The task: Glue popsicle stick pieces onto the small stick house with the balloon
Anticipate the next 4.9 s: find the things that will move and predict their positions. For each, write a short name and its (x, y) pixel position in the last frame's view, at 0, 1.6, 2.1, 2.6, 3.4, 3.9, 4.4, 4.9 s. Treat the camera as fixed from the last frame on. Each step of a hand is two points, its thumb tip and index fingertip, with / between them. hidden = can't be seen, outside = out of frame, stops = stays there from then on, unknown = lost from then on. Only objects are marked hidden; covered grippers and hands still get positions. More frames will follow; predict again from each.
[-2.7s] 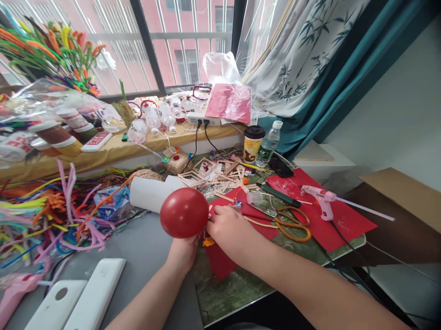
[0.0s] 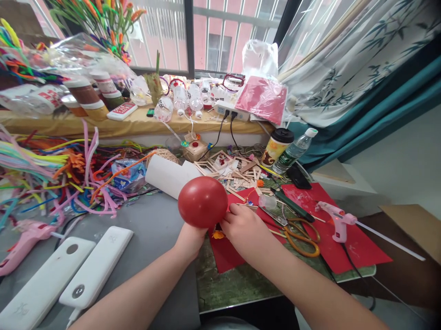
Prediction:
red balloon on a stick: (203, 202) (209, 206) (201, 200) (198, 202) (203, 211) (206, 206) (209, 208) (203, 207)
left hand: (217, 217)/(213, 212) (215, 221)/(210, 213) (218, 216)/(213, 211) (218, 214)/(210, 200) (191, 211)/(182, 191) (199, 201)/(189, 183) (189, 225)/(186, 193) (214, 237)/(205, 208)
right hand: (224, 223)/(223, 228) (222, 245)/(221, 234) (231, 245)/(223, 229) (264, 244)/(271, 228) (226, 246)/(227, 229) (216, 245)/(221, 228) (213, 244)/(221, 226) (222, 238)/(221, 221)

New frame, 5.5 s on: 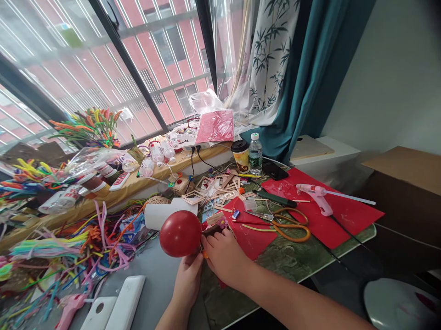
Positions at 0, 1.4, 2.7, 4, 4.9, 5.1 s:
pink hot glue gun: (316, 194) (316, 194) (282, 222) (211, 244) (211, 247) (211, 248)
left hand: (201, 253)/(201, 244) (183, 252)/(173, 232) (176, 245)/(169, 232) (177, 247)/(168, 236) stops
right hand: (206, 255)/(202, 238) (303, 236)/(308, 233) (275, 230)/(268, 220) (220, 247)/(218, 249) (212, 248)/(216, 249) (212, 248)/(216, 248)

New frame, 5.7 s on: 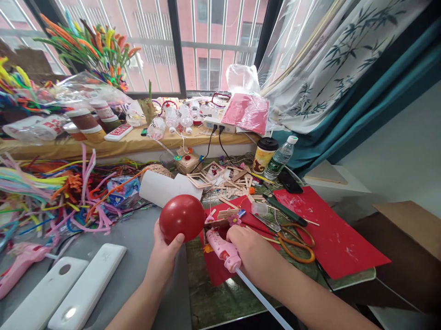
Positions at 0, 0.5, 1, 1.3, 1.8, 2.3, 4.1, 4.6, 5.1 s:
pink hot glue gun: (223, 249) (223, 249) (224, 248) (223, 248) (223, 248) (224, 246) (340, 223) (340, 224) (343, 229)
left hand: (180, 230)/(167, 214) (179, 230)/(165, 213) (179, 229)/(166, 213) (179, 229)/(166, 213) (179, 229)/(166, 213) (179, 229)/(164, 213) (184, 226)/(166, 205) stops
right hand: (229, 250)/(232, 252) (230, 248)/(231, 252) (230, 247)/(231, 251) (230, 246)/(231, 249) (229, 247)/(230, 247) (231, 247)/(234, 250) (332, 227)/(330, 222) (329, 230)/(325, 219) (335, 242)/(346, 240)

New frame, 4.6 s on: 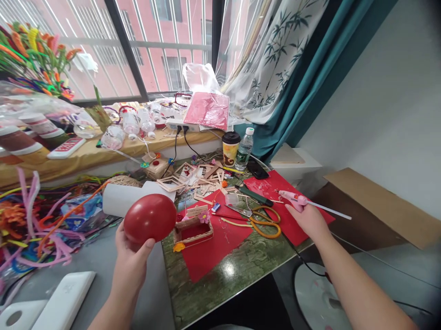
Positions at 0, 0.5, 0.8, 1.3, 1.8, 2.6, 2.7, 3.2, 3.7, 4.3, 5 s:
left hand: (153, 235)/(130, 216) (151, 236)/(131, 217) (151, 235)/(131, 217) (151, 235)/(129, 217) (151, 236)/(130, 217) (154, 236)/(129, 214) (155, 236)/(129, 212) (157, 236)/(131, 210) (157, 235)/(131, 210) (159, 234)/(134, 208) (158, 232)/(134, 208)
right hand: (288, 206)/(285, 197) (292, 215)/(301, 211) (222, 255)/(212, 245) (177, 255)/(179, 238) (176, 252)/(178, 238) (177, 252)/(178, 237) (177, 252)/(179, 237) (179, 251)/(178, 237) (178, 249)/(178, 235) (177, 250)/(178, 236) (183, 247)/(176, 237)

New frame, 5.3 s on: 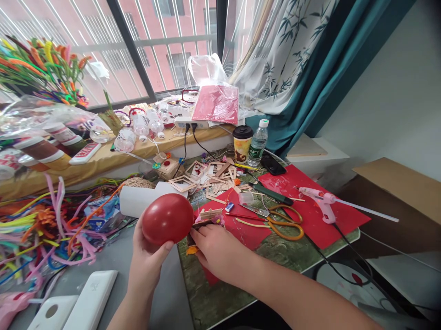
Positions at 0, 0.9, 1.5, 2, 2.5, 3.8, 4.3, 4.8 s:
red balloon on a stick: (167, 219) (169, 218) (163, 224) (161, 231) (166, 225) (163, 226) (159, 227) (163, 228)
left hand: (172, 237)/(149, 211) (164, 241)/(152, 214) (143, 248)/(150, 217) (129, 237)/(139, 226) (145, 243)/(145, 219) (144, 239)/(147, 220) (153, 239)/(143, 217) (152, 239)/(143, 218)
right hand: (198, 250)/(190, 239) (197, 250)/(190, 241) (199, 251)/(196, 246) (198, 250)/(200, 253) (198, 250)/(197, 249) unknown

